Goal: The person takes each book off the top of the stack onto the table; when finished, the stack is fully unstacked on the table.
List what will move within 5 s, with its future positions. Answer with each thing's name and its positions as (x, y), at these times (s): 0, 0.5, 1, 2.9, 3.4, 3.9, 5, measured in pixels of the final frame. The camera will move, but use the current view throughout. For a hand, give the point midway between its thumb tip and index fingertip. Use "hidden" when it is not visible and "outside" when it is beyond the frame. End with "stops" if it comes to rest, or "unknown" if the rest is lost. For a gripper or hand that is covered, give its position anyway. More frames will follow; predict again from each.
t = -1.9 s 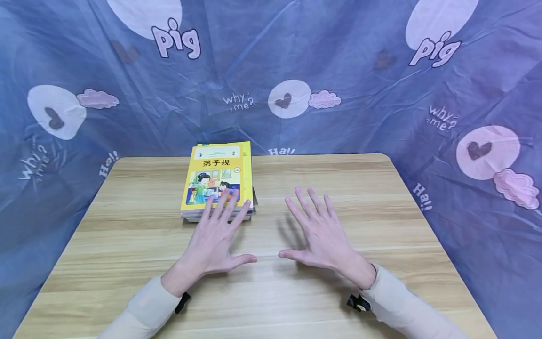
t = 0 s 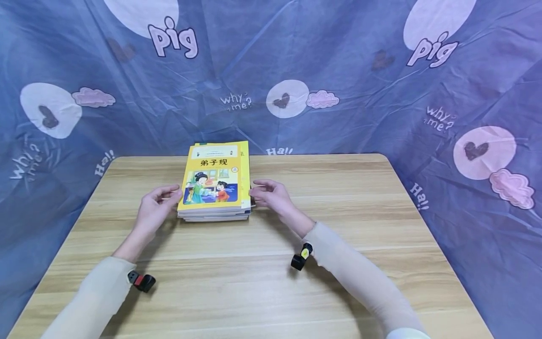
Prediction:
orange-yellow book with woman and child illustration: (213, 176) (212, 176) (212, 178) hidden (141, 185) stops

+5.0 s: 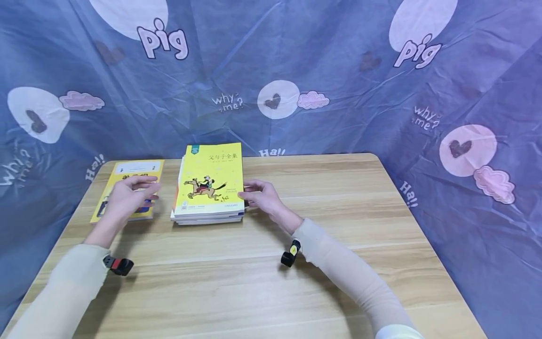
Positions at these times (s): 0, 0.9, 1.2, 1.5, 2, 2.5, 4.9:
left hand: (161, 182) (188, 185) (188, 188) (188, 189) (186, 189) (177, 194) unknown

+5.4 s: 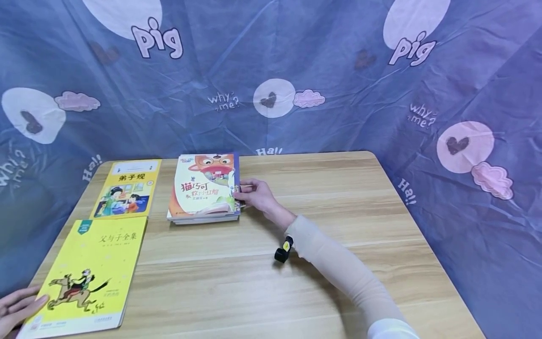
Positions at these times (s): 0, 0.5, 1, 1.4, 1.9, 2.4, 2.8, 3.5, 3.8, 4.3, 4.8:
white book with orange cat: (203, 186) (203, 186) (203, 186) (203, 186) (203, 186) (203, 186) (201, 187) (189, 199) (183, 207) (170, 240) (168, 271)

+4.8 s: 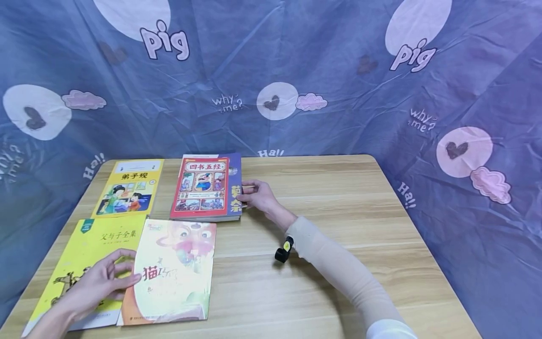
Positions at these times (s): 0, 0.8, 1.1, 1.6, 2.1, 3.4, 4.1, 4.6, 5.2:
small red book: (201, 186) (201, 186) (201, 186) (201, 186) (201, 186) (214, 185) (232, 187) (262, 171) (277, 179)
left hand: (143, 270) (148, 271) (145, 243) (162, 204) (179, 193) stops
right hand: (242, 191) (242, 191) (242, 191) (242, 190) (239, 184) (239, 188) (256, 185) (288, 171) (301, 180)

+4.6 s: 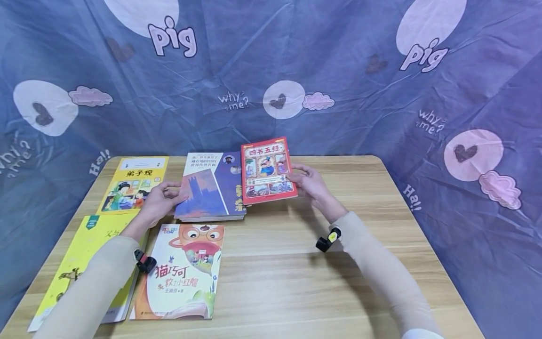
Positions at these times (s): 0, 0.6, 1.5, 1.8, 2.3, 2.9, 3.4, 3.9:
small red book: (268, 171) (283, 179) (269, 185) (268, 187) (276, 185) stops
purple Monet art book: (212, 185) (212, 185) (212, 185) (212, 185) (212, 185) (212, 185) (214, 181) (226, 184)
right hand: (294, 172) (306, 181) (291, 186) (291, 186) (272, 183) (247, 181) (245, 183) (255, 183)

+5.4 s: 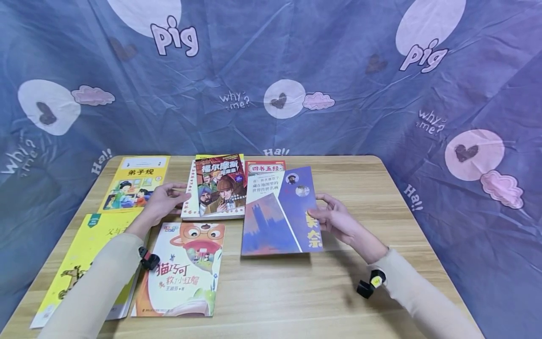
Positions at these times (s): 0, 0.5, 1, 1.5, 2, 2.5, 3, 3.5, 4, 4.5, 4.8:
purple Monet art book: (281, 210) (295, 245) (280, 263) (268, 267) stops
Sherlock Holmes comic book: (221, 185) (221, 185) (221, 185) (221, 185) (221, 185) (221, 185) (221, 185) (221, 185) (230, 184) (252, 179) (277, 174)
right hand: (314, 207) (327, 238) (313, 261) (304, 267) (306, 237) (277, 196) (254, 187) (247, 188) (255, 186) (279, 182) (306, 178)

